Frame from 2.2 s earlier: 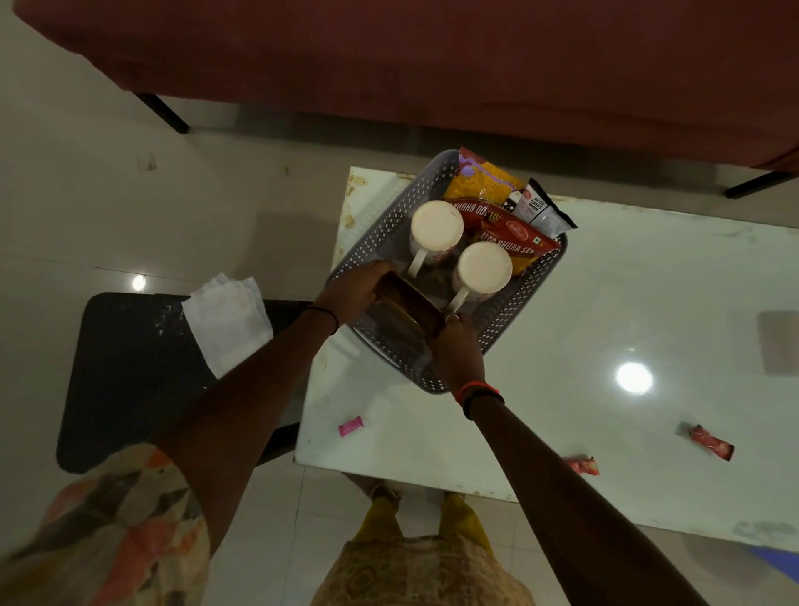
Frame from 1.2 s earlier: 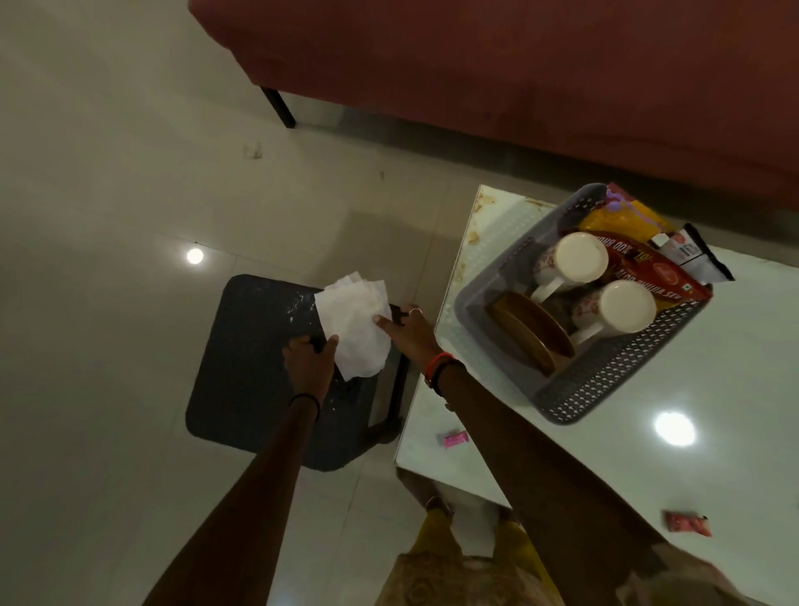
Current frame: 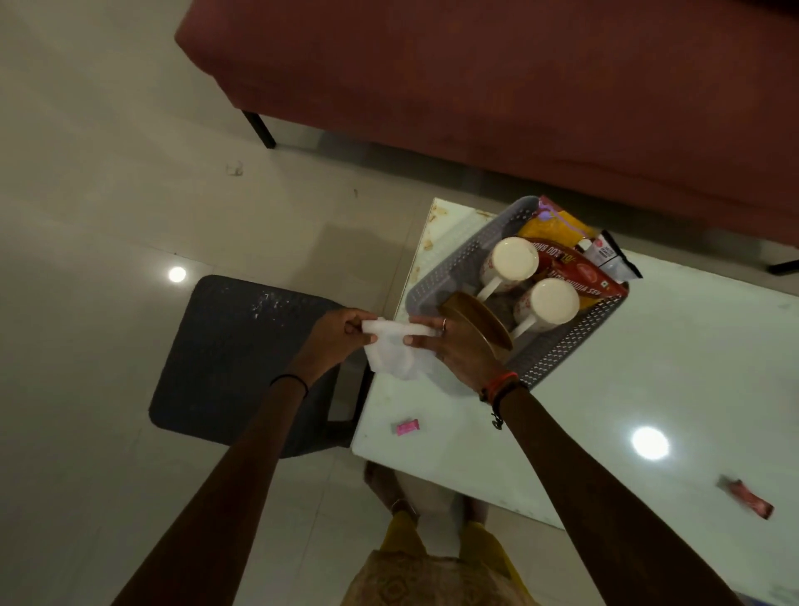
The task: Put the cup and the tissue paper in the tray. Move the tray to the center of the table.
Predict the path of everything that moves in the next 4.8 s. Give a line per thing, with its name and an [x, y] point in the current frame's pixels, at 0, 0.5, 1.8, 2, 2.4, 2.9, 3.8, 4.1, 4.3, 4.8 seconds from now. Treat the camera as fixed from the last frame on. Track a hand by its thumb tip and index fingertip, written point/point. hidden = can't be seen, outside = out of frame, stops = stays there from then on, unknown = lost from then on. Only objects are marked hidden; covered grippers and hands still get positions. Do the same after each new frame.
brown wicker tissue holder: [477, 320] [477, 320] [459, 333] [457, 334] [449, 342] stops
white tissue paper: [396, 345] [452, 357] [453, 337] [453, 338] [447, 345] stops
grey perforated plastic tray: [518, 296] [518, 296] [518, 296] [518, 296] [518, 296] [516, 302] [507, 305] [508, 319] [517, 337] [561, 419]
left hand: [373, 337]/[372, 318] [441, 339]/[433, 331] [461, 298]/[444, 301] [455, 296]/[440, 301] [446, 281]/[444, 276] [451, 339]/[459, 341] [445, 352]/[435, 350] [436, 351]/[433, 347] [441, 360]/[435, 355] [472, 436]/[459, 420]
right hand: [409, 342]/[408, 324] [486, 362]/[484, 354] [512, 343]/[507, 349] [511, 344]/[503, 352] [570, 329]/[565, 332] [621, 203]/[614, 217] [591, 215]/[595, 242] [617, 238]/[617, 256] [649, 265]/[643, 286] [762, 396]/[733, 416]

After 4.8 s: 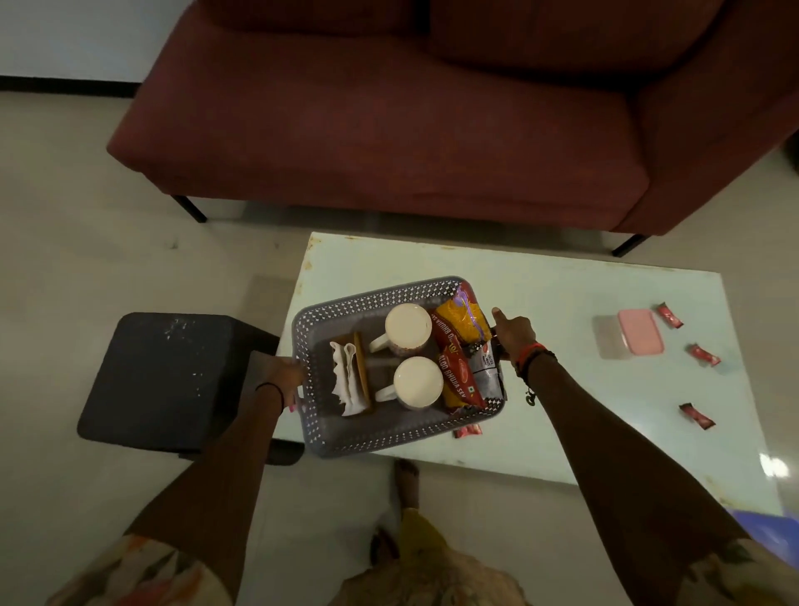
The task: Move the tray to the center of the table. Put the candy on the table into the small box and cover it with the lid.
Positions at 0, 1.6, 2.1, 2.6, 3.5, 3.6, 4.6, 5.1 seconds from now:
brown wicker tissue holder: [356, 374] [356, 374] [356, 374] [464, 328] [480, 326] stops
white tissue paper: [346, 377] [346, 377] [346, 377] [463, 311] [480, 322] stops
grey perforated plastic tray: [398, 366] [499, 335] [499, 335] [522, 325] stops
left hand: [303, 371]/[302, 368] [454, 303]/[450, 307] [449, 309]/[438, 308] [515, 303]/[506, 287] [672, 354]/[617, 322] [671, 361]/[621, 318] [664, 360]/[625, 315] [664, 366]/[626, 315]
right hand: [492, 310]/[493, 332] [601, 335]/[594, 341] [617, 341]/[611, 342] [667, 348]/[658, 348] [662, 332]/[657, 309] [654, 332]/[651, 308] [654, 325]/[650, 305] [664, 325]/[659, 301]

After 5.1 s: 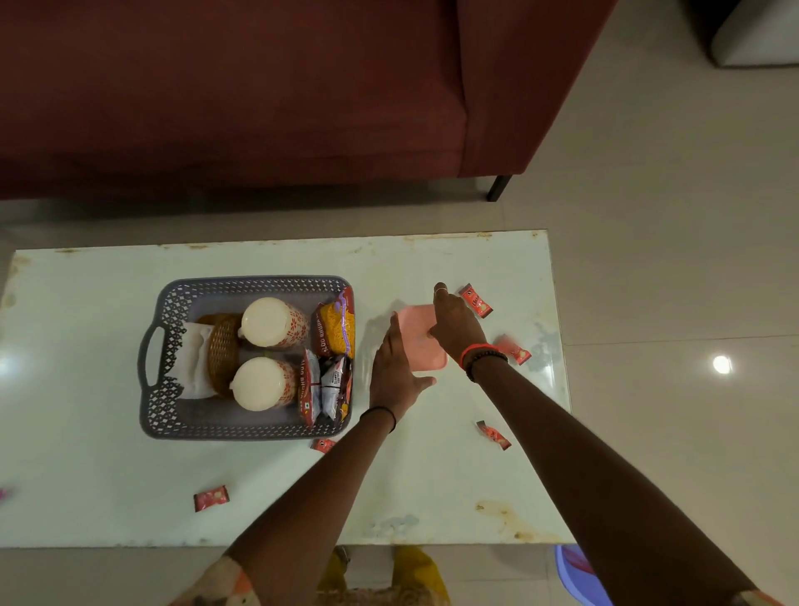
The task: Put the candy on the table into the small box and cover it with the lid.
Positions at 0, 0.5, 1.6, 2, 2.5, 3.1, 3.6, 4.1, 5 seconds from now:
pink box lid: [422, 336] [418, 386] [413, 432] stops
red wrapped candy: [211, 497] [211, 497] [216, 489] [218, 486] [290, 490] [396, 422] [425, 342] stops
red wrapped candy: [323, 445] [323, 445] [323, 445] [321, 447] [373, 436] [413, 357] [427, 359] stops
red wrapped candy: [494, 435] [494, 435] [494, 435] [494, 435] [494, 435] [489, 429] [484, 426] [477, 386] [422, 345]
left hand: [437, 382]/[391, 318] [427, 455]/[385, 391] [214, 515]/[221, 473] [210, 498]/[211, 485] [284, 494]/[284, 483] [393, 422]/[391, 414] [424, 349]/[416, 339] [415, 315]/[410, 306] [461, 280]/[468, 273]
right hand: [441, 325]/[440, 290] [440, 399]/[443, 394] [347, 470]/[321, 440] [336, 464]/[316, 440] [375, 439]/[374, 431] [421, 349]/[421, 342] [480, 436]/[490, 410] [484, 401]/[489, 399] [527, 366]/[524, 342]

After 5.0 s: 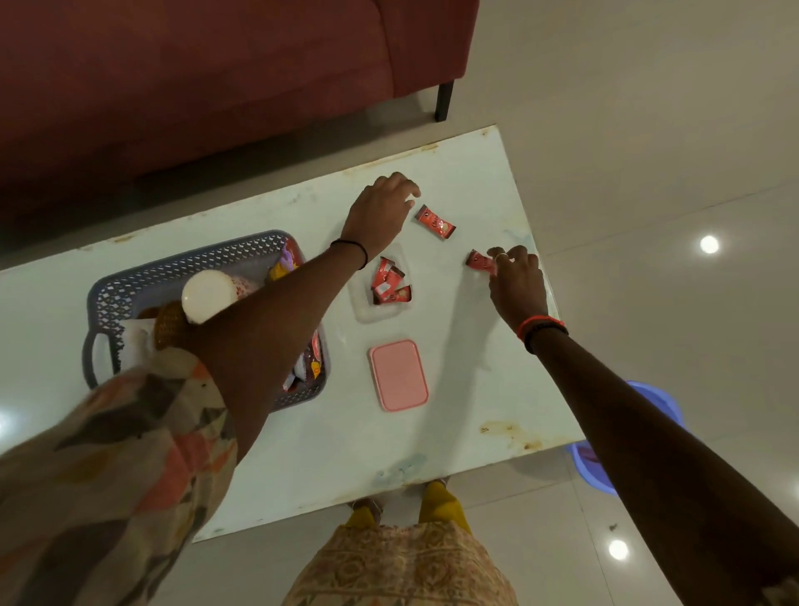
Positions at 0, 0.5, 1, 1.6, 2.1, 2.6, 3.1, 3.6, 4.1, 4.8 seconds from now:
red wrapped candy: [482, 262] [479, 259] [474, 253] [395, 269] hidden hidden hidden hidden hidden hidden
red wrapped candy: [434, 222] [439, 219] [394, 246] [380, 278] hidden hidden hidden hidden hidden hidden
small pink candy: outside outside outside outside outside outside outside outside [216, 342] [380, 260]
left hand: [411, 198]/[418, 189] [431, 219]/[427, 208] [393, 259]/[379, 255] [378, 299]/[354, 271] [183, 433]/[150, 415] outside outside outside [212, 345]/[213, 340] [376, 257]/[362, 251]
right hand: [504, 275]/[496, 251] [499, 273]/[483, 256] [480, 256]/[476, 249] [392, 279]/[395, 261] [314, 354]/[307, 345] [75, 508]/[71, 497] [68, 499]/[73, 489] [54, 434]/[52, 429] [276, 310]/[272, 300] [421, 321]/[425, 310]

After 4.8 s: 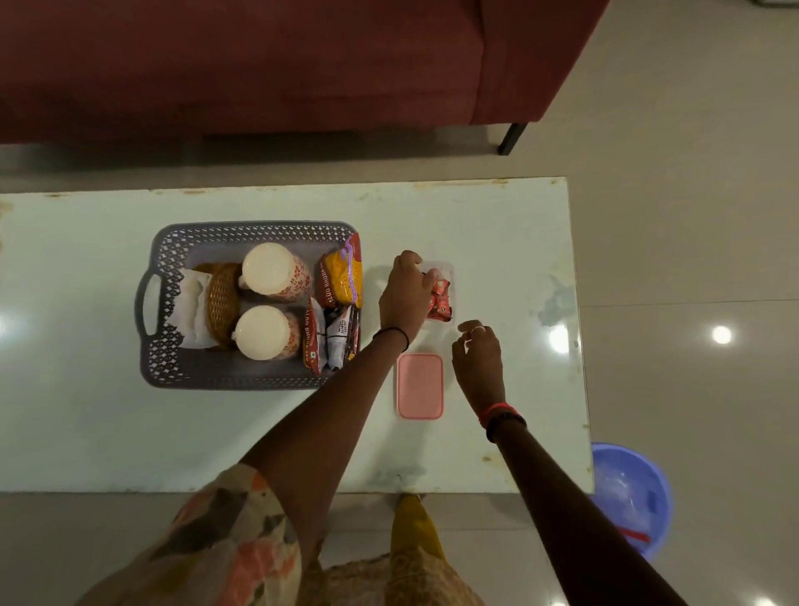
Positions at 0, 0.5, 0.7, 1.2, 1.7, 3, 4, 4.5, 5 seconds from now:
pink box lid: [419, 385] [417, 371] [446, 365] [468, 295] [434, 306] [437, 308] [435, 307] [431, 309] [405, 313]
small clear plastic box: [436, 292] [430, 294] [432, 296] [433, 308] [428, 314] [434, 315] [431, 312] [428, 315] [403, 319]
left hand: [431, 272]/[417, 263] [414, 281]/[406, 274] [418, 283]/[407, 276] [405, 297]/[409, 299] [408, 306]/[405, 290] [426, 334]/[418, 283] [418, 318]/[412, 276] [423, 348]/[414, 351] [403, 344]/[412, 349]
right hand: [455, 342]/[460, 332] [400, 377]/[445, 346] [431, 358]/[471, 347] [448, 307]/[481, 310] [411, 324]/[465, 303] [472, 339]/[460, 320] [457, 282]/[451, 285] [460, 300]/[456, 297] [434, 318]/[425, 305]

